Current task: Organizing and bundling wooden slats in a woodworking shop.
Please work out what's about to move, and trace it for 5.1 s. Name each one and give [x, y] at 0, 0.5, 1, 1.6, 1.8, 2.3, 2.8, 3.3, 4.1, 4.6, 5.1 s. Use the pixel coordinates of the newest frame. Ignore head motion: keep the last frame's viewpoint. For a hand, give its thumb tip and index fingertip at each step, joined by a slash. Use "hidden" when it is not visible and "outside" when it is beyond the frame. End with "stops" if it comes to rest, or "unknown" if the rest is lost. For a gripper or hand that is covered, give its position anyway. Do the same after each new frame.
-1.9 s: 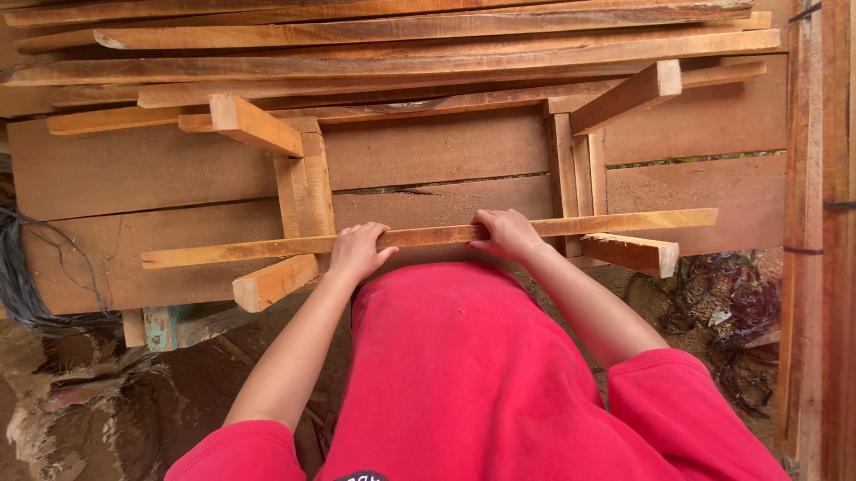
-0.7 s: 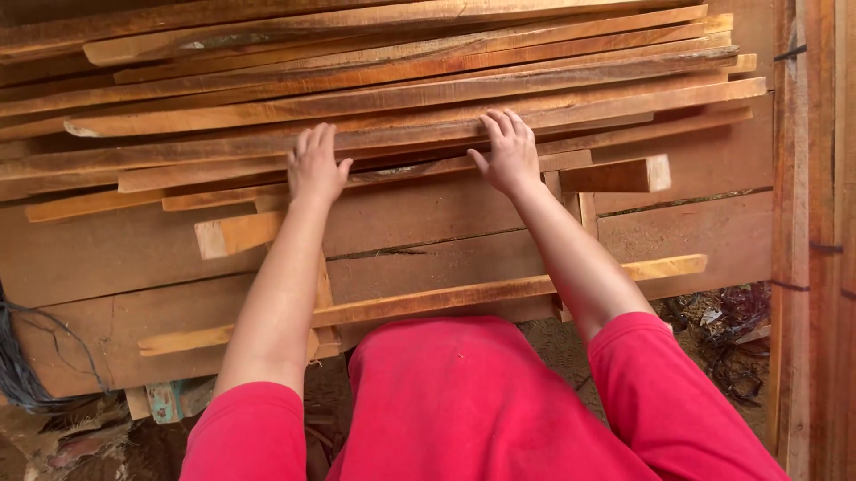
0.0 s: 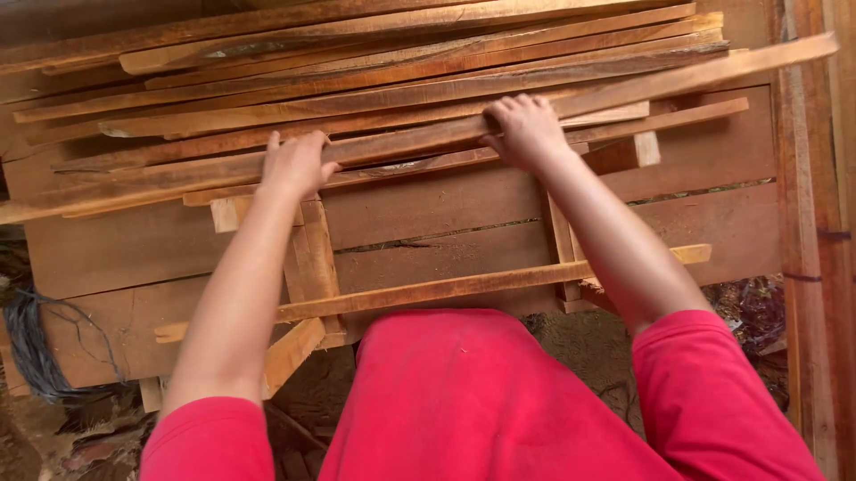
long dark brown wooden slat: [415, 140] [437, 221] [427, 216] [420, 227] [419, 247] [428, 293] [426, 294] [420, 280] [426, 277] [427, 271] [427, 289]
left hand: [332, 162]/[326, 147] [327, 261]/[314, 228] [358, 235]/[359, 220] [378, 232]/[374, 226] [382, 245]/[375, 246] [394, 297]/[383, 295] [401, 313]/[385, 287] [405, 315]/[389, 262] [406, 311]/[388, 268] [404, 310]/[383, 265] [403, 311]/[389, 272]
right hand: [489, 136]/[490, 112] [534, 228]/[535, 192] [497, 215]/[498, 200] [467, 215]/[479, 217] [472, 236]/[483, 238] [477, 290]/[494, 282] [454, 300]/[469, 287] [438, 279]/[441, 270] [437, 287]/[445, 267] [432, 275]/[444, 258] [432, 307]/[453, 286]

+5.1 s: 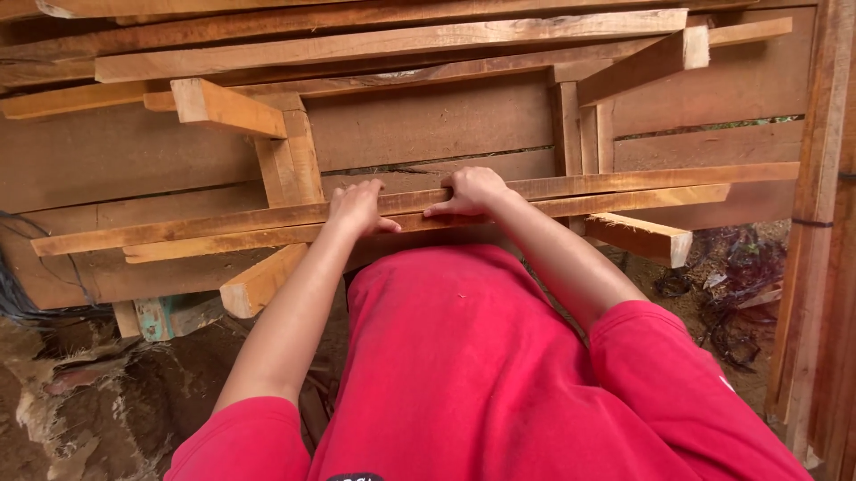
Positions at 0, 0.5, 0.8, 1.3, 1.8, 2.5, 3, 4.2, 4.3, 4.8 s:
left hand: [395, 230]/[381, 189] [393, 231]/[396, 220] [395, 231]/[397, 224] [396, 231]/[398, 225] [397, 232]/[397, 225] [410, 239]/[391, 196] [413, 231]/[390, 194] [412, 234]/[389, 198] [412, 233]/[389, 198] [416, 235]/[382, 206]
right hand: [427, 217]/[449, 201] [425, 208]/[449, 200] [429, 211]/[447, 195] [434, 198]/[441, 183] [432, 212]/[440, 196] [430, 208]/[450, 197] [437, 206]/[458, 196] [419, 209]/[443, 201] stops

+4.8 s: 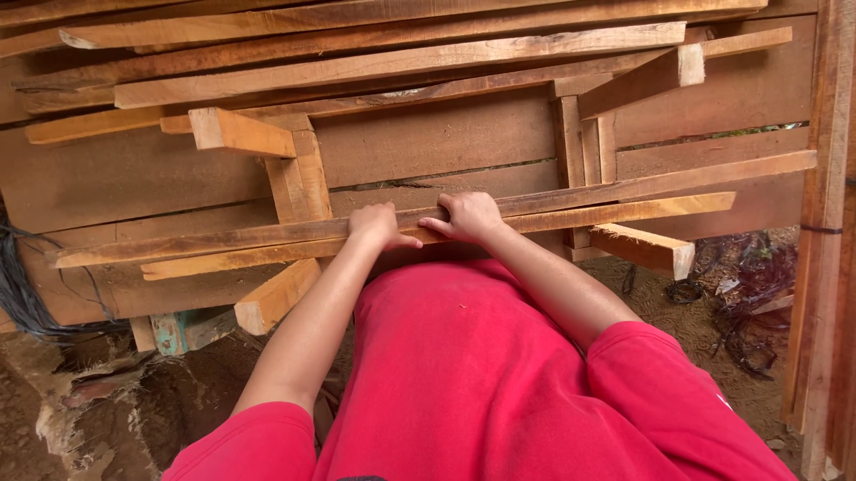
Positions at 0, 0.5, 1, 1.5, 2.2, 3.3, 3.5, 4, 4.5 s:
pale cracked wooden slat: [401, 61] [401, 61] [409, 80] [428, 33] [427, 142] [442, 150] [439, 171] [435, 202] [437, 202]
left hand: [422, 249]/[388, 220] [381, 105]/[366, 80] [365, 106]/[354, 82] [374, 52]/[352, 13] [374, 170]/[369, 144] [432, 219]/[403, 155] [430, 218]/[405, 166] [409, 222]/[403, 196] [421, 245]/[405, 192]
right hand: [426, 222]/[447, 212] [464, 95]/[476, 57] [470, 88]/[478, 57] [479, 56]/[512, 11] [484, 159]/[499, 126] [440, 146]/[447, 150] [443, 177]/[452, 163] [446, 212]/[455, 195] [445, 211]/[457, 198]

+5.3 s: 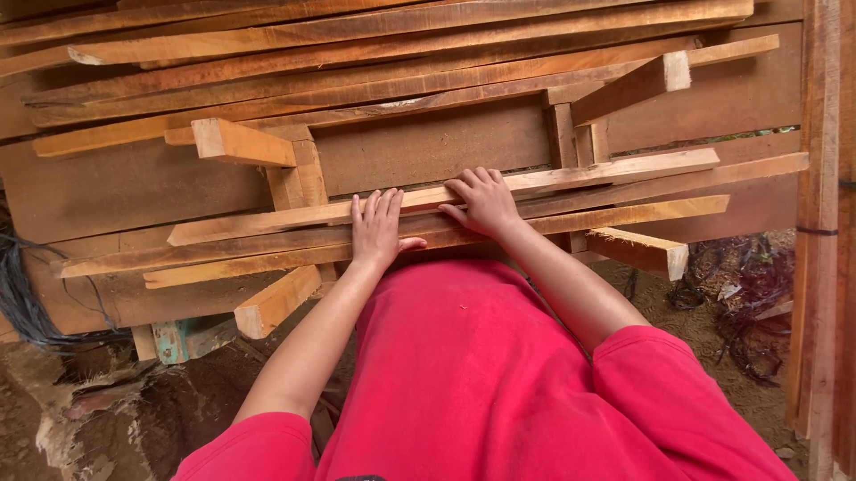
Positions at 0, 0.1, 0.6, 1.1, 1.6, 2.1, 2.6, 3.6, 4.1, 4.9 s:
pale cracked wooden slat: [439, 196] [440, 197] [438, 197] [437, 197] [437, 200] [437, 201] [439, 216] [435, 234] [436, 232] [445, 233]
left hand: [422, 244]/[401, 191] [422, 245]/[400, 191] [422, 243]/[398, 188] [422, 245]/[399, 190] [421, 242]/[396, 193] [422, 242]/[403, 193] [401, 229]/[396, 207] [405, 256]/[398, 232] [406, 251]/[406, 226] [415, 221]/[401, 201]
right hand: [443, 207]/[448, 184] [444, 207]/[448, 184] [445, 201]/[449, 188] [434, 207]/[441, 182] [438, 205]/[442, 190] [437, 213]/[446, 192] [439, 228]/[446, 206] [450, 247]/[449, 221] [447, 247]/[444, 221] [442, 213]/[451, 196]

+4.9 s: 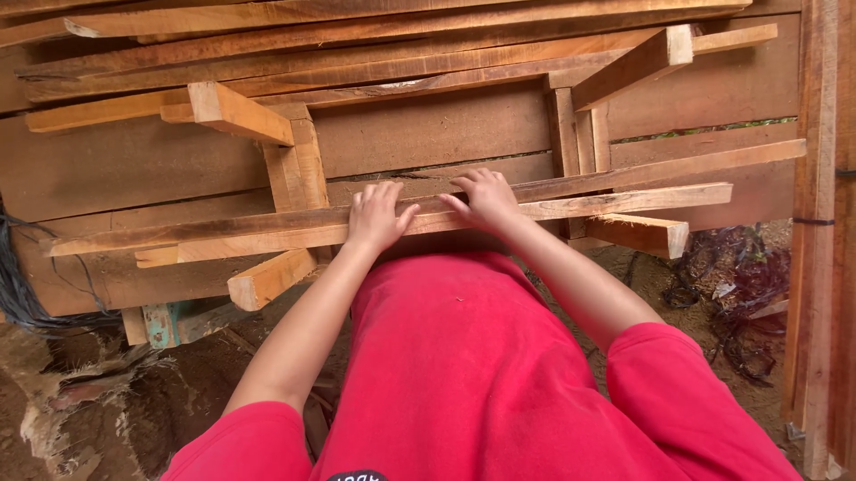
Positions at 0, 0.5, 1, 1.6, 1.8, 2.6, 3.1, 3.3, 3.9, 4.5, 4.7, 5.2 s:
orange and gray slat with white tip: [401, 4] [401, 4] [401, 4] [420, 33] [425, 21] [441, 133] [426, 145] [428, 144] [425, 173] stops
left hand: [415, 208]/[401, 189] [405, 201]/[398, 204] [373, 54]/[349, 18] [347, 48]/[346, 28] [364, 50]/[338, 12] [375, 159]/[366, 141] [382, 167]/[377, 151] [397, 157]/[381, 149] [393, 185]/[380, 173] [411, 216]/[385, 172] stops
right hand: [442, 198]/[451, 183] [441, 192]/[453, 195] [461, 44]/[482, 1] [473, 35]/[494, 20] [473, 22]/outside [465, 143]/[465, 119] [458, 148]/[461, 128] [452, 147]/[460, 131] [452, 176]/[460, 165] [452, 188]/[462, 168] [457, 187]/[460, 162] [433, 178]/[442, 160]

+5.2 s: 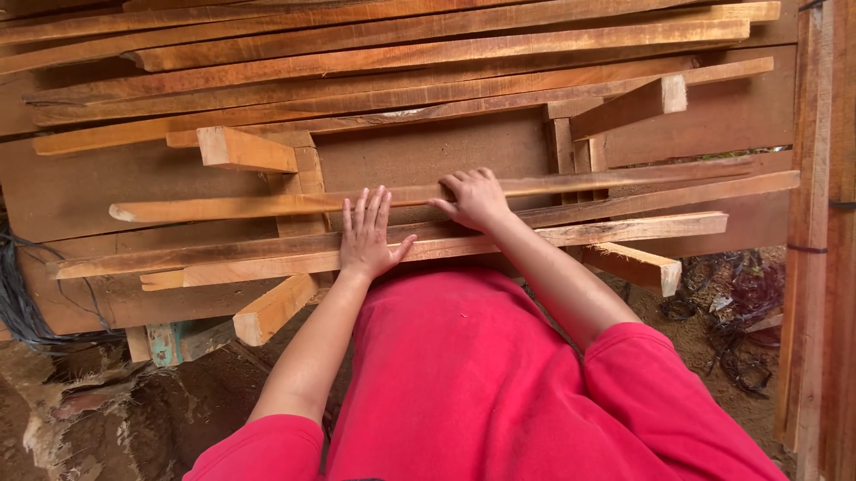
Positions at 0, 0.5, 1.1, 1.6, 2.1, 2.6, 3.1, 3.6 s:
orange and gray slat with white tip: [431, 195] [430, 198] [426, 208] stops
right hand: [434, 201]/[442, 182] [430, 203]/[439, 187] [428, 219]/[444, 203] [427, 224]/[454, 212] [429, 223]/[442, 198] [430, 220]/[442, 200] [429, 222]/[442, 201] [428, 224]/[449, 209]

